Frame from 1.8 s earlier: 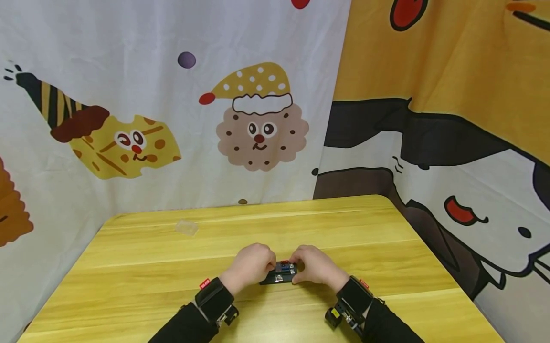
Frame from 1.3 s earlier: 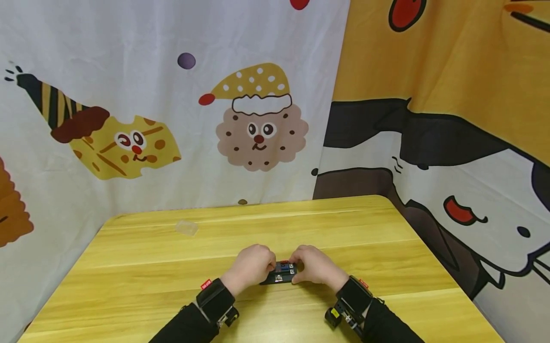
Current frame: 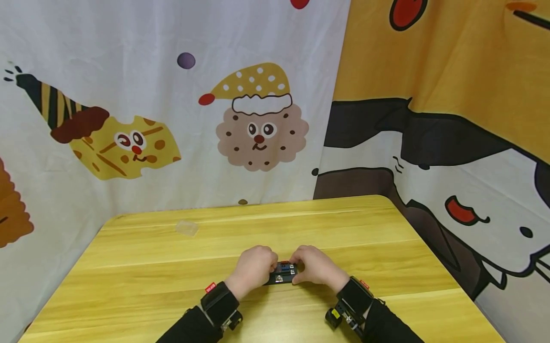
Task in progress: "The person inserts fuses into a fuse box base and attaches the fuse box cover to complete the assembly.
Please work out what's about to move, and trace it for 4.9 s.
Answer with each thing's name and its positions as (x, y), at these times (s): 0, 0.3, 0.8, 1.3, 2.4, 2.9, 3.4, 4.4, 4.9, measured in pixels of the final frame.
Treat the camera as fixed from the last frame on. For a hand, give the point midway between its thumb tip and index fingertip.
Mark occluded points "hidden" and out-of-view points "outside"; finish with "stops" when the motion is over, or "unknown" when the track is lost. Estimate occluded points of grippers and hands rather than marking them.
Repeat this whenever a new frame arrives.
left hand: (274, 271) (273, 270) (274, 269) (274, 269) (275, 267) (275, 266) (274, 269) (235, 240) (216, 235)

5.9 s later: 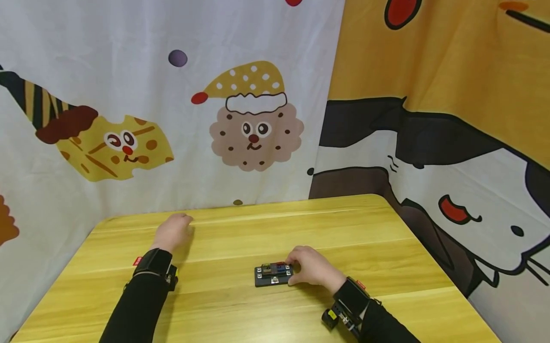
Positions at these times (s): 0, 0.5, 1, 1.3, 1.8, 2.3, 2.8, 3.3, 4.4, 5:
clear plastic fuse box cover: (182, 229) (183, 228) (184, 231) (183, 232) (192, 231) (202, 233) (216, 239) (239, 245) (264, 257) (264, 257)
left hand: (192, 226) (188, 226) (182, 234) (180, 235) (191, 232) (203, 233) (219, 236) (240, 245) (267, 260) (265, 258)
right hand: (289, 276) (290, 276) (289, 276) (289, 276) (289, 276) (289, 275) (288, 268) (281, 254) (270, 259) (273, 259)

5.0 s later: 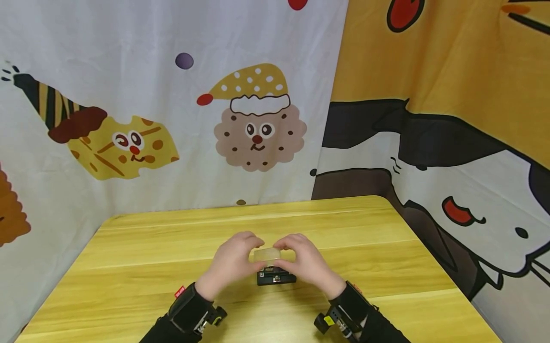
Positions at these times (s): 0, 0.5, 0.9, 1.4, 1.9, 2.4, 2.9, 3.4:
clear plastic fuse box cover: (266, 255) (270, 256) (273, 257) (275, 260) (276, 263) (276, 265) (276, 266) hidden
left hand: (267, 257) (266, 257) (268, 261) (271, 264) stops
right hand: (276, 258) (280, 257) (282, 259) (285, 263) stops

